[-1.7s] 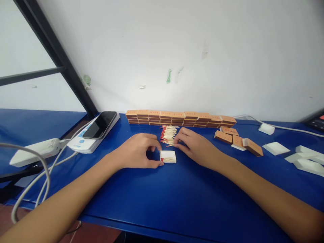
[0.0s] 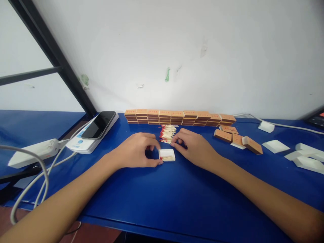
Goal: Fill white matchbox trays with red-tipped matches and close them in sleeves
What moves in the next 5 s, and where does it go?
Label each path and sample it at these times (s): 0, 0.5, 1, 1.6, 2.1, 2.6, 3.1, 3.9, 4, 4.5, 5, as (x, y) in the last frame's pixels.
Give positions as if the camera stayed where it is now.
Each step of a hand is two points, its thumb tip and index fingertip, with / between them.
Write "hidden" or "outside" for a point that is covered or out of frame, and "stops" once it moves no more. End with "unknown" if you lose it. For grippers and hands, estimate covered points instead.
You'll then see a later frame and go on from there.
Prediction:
red-tipped match: hidden hidden hidden hidden (169, 145) (178, 145) (179, 143) hidden hidden hidden hidden
right hand: (173, 142)/(175, 145) (170, 145)/(172, 148) (172, 143)/(173, 146) (175, 140)/(174, 141) (178, 144)/(179, 147) (187, 142)/(188, 148) (188, 140)/(189, 146) (180, 146)/(183, 147) (181, 147)/(185, 149) (176, 147)/(180, 148) (174, 146)/(177, 150)

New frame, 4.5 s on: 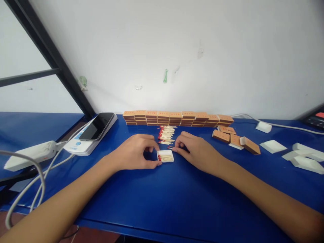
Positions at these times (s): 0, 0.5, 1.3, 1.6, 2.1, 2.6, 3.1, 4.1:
right hand: (175, 148)/(178, 149) (173, 148)/(176, 151) (173, 144)/(174, 146) (173, 147)/(175, 150) (173, 144)/(174, 145) (173, 142)/(174, 145) (172, 142)/(173, 145) (170, 143)/(171, 145)

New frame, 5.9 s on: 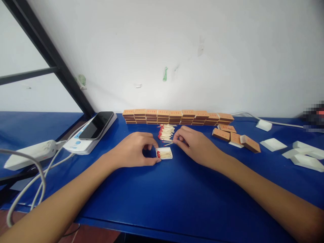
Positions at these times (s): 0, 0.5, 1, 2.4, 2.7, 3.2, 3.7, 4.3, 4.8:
red-tipped match: (168, 144) (168, 145) (164, 152) hidden hidden hidden hidden hidden hidden
red-tipped match: hidden hidden hidden (163, 141) (163, 141) (167, 141) (174, 143) (172, 144) (164, 142)
right hand: (176, 140)/(177, 143) (174, 143)/(174, 145) (171, 148)/(172, 152) (170, 144)/(171, 147) (169, 142)/(170, 145) (172, 140)/(172, 143) (186, 132)/(189, 136) (177, 140)/(177, 142) (169, 141)/(168, 142)

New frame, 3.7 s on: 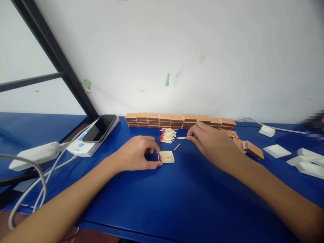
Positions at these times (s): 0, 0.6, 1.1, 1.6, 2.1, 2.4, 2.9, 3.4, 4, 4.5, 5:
red-tipped match: (177, 147) (174, 148) (166, 146) (165, 146) (170, 147) (171, 150) (168, 153) hidden hidden hidden hidden
right hand: (189, 137)/(191, 140) (180, 144)/(179, 146) (171, 145)/(170, 145) (171, 145)/(170, 145) (176, 145)/(177, 149) (179, 146)/(181, 152) (176, 149)/(176, 152) (176, 147)/(177, 152) (174, 149)/(176, 152) (174, 145)/(172, 146) (173, 145)/(172, 147)

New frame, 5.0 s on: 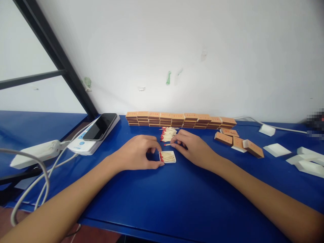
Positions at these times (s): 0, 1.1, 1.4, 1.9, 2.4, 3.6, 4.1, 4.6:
red-tipped match: hidden hidden hidden hidden hidden (166, 147) (168, 151) (167, 155)
left hand: (162, 164)/(161, 155) (162, 161)/(161, 153) (162, 162)/(161, 153) (162, 161)/(161, 153) (162, 162)/(161, 153) (162, 163)/(162, 154) (162, 164)/(161, 154) (164, 157)/(162, 154)
right hand: (173, 144)/(172, 146) (177, 141)/(178, 144) (178, 141)/(179, 144) (177, 141)/(178, 144) (174, 143)/(174, 148) (173, 146)/(172, 148) (173, 149)/(175, 152) (172, 151)/(175, 155)

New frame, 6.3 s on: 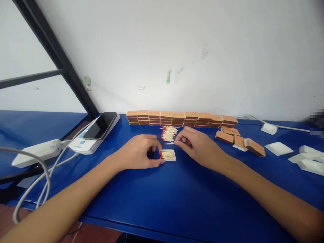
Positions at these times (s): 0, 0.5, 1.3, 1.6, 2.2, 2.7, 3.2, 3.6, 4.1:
red-tipped match: (170, 143) (167, 143) (170, 146) (167, 151) hidden hidden hidden hidden hidden
red-tipped match: hidden hidden (168, 142) (168, 142) (168, 143) (167, 152) hidden hidden hidden
right hand: (176, 141)/(178, 144) (173, 143)/(175, 146) (176, 147)/(178, 150) (172, 148)/(175, 152) (174, 142)/(175, 145) (174, 152)/(176, 157) (173, 154)/(172, 157) (172, 153)/(173, 155) (221, 137)/(232, 134)

